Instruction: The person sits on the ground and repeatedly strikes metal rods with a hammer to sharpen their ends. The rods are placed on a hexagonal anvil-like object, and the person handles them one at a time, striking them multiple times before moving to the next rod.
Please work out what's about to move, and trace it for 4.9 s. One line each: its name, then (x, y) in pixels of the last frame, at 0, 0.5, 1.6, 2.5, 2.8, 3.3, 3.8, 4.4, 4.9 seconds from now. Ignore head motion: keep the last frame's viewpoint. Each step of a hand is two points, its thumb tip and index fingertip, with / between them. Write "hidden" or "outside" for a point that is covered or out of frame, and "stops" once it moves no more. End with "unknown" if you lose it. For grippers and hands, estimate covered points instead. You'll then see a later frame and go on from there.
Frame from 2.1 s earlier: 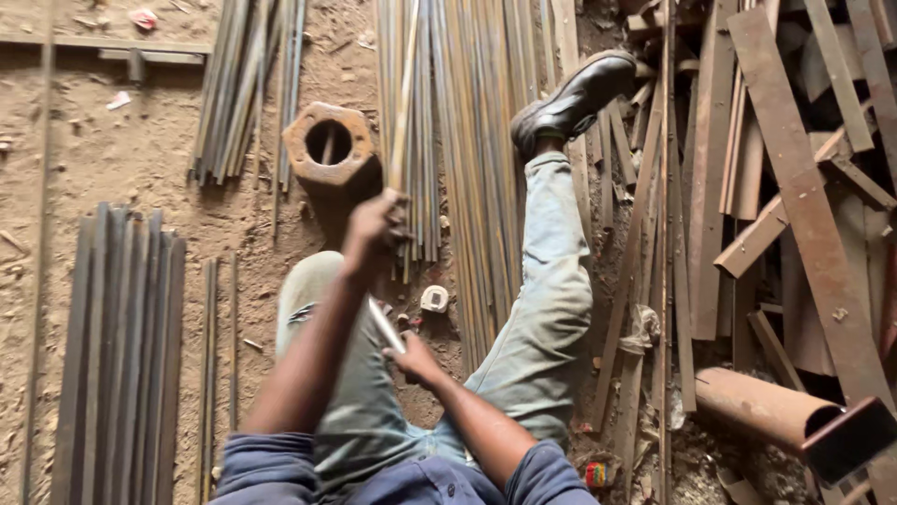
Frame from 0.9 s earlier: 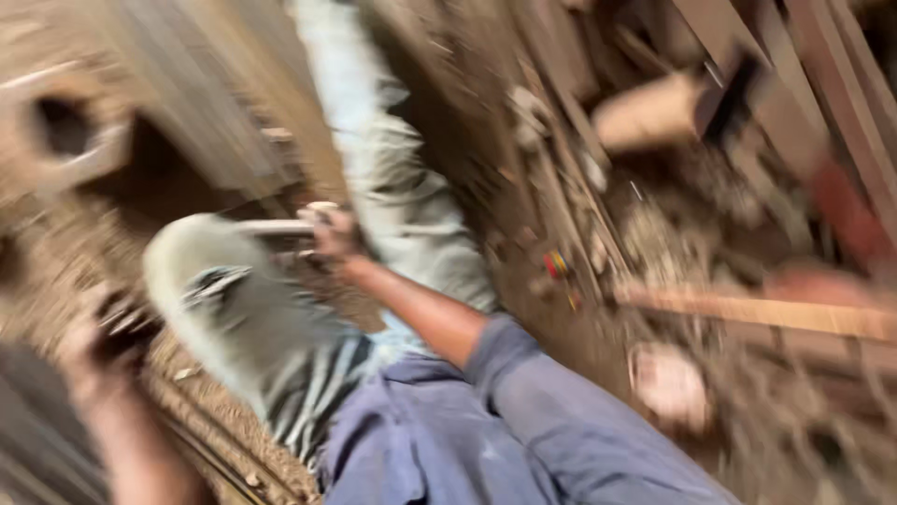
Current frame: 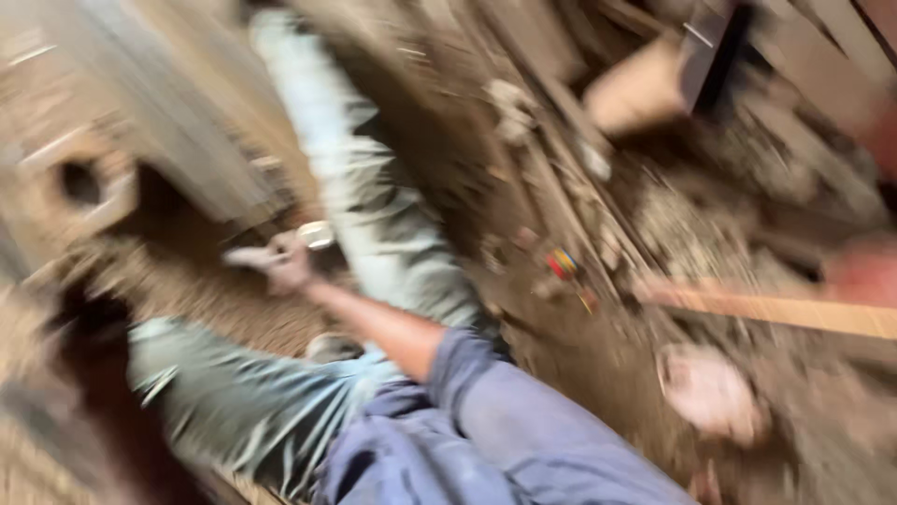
long thin square metal rod: hidden outside (69, 270) (130, 275) (126, 271) (25, 327) outside (38, 263) (77, 232)
metal-handled hammer: (255, 258) (298, 310) (259, 284) outside (91, 218) (193, 237) (176, 222) (184, 240) (189, 244)
left hand: (94, 346)/(86, 317) outside (178, 346)/(204, 347) (275, 395)/(294, 397) (280, 404)/(300, 404) (168, 407)/(190, 399) outside (156, 325)/(182, 327) (189, 314)/(212, 317)
right hand: (253, 262)/(260, 256) (311, 318)/(321, 319) (313, 311)/(313, 301) (99, 244)/(106, 230) (184, 239)/(174, 227) (274, 250)/(266, 234) (271, 247)/(272, 232) (261, 260)/(257, 240) (262, 273)/(257, 253)

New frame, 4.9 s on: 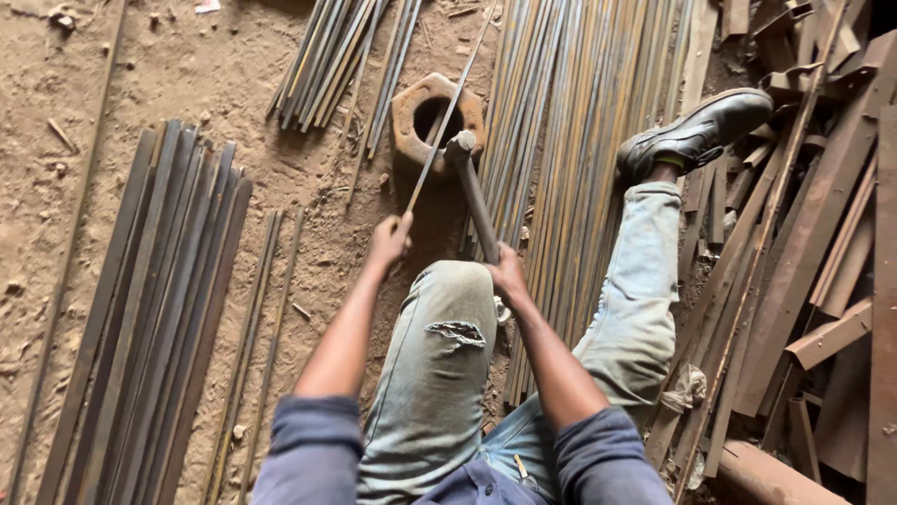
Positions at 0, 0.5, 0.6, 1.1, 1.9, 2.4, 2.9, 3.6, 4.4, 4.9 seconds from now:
long thin square metal rod: (447, 119) (436, 128) (436, 131) (429, 158) (434, 113) (455, 119) (638, 91) (651, 81) (440, 112) (446, 110)
metal-handled hammer: (475, 201) (566, 99) (569, 97) (522, 92) (476, 183) (474, 188) (472, 180) (471, 180) (491, 193) (492, 142)
left hand: (407, 218)/(406, 233) (391, 238)/(392, 239) (385, 254)/(387, 256) (373, 307)/(375, 306) (401, 223)/(397, 199) (418, 240)/(426, 257) (619, 131)/(674, 123) (632, 105)/(676, 142) (392, 242)/(397, 257) (416, 204)/(419, 228)
right hand: (478, 265)/(487, 251) (546, 187)/(532, 196) (539, 175)/(524, 178) (522, 162)/(511, 170) (489, 229)/(495, 241) (488, 229)/(493, 241) (493, 236)/(494, 233) (492, 241)/(498, 231) (520, 233)/(504, 260) (504, 205)/(498, 219)

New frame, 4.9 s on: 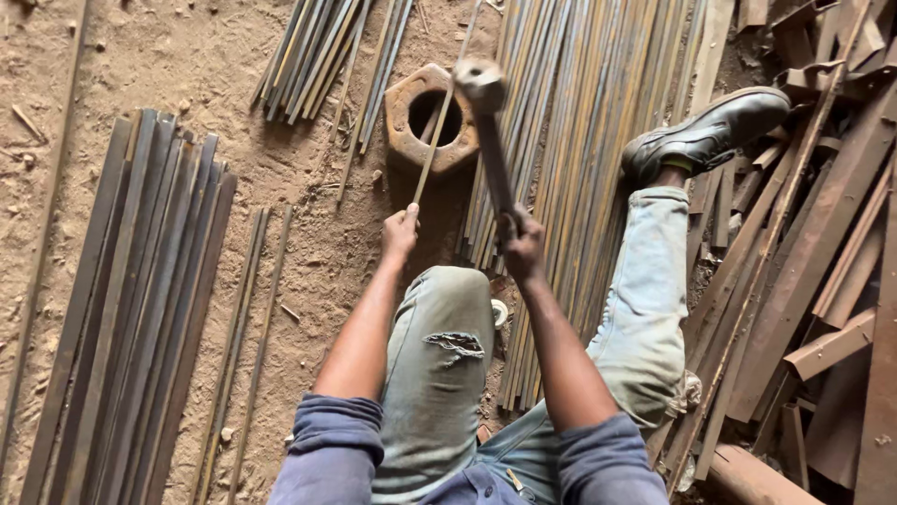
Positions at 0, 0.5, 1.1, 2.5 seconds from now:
long thin square metal rod: (446, 107) (444, 97) (453, 84) (713, 142)
metal-handled hammer: (493, 147) (545, 122) (484, 193) (473, 191)
left hand: (413, 205)/(415, 229) (422, 169)/(393, 178) (424, 172)/(418, 189) (701, 208)/(729, 245)
right hand: (504, 214)/(497, 227) (526, 201)/(509, 207) (505, 233)/(504, 248) (488, 256)/(498, 238)

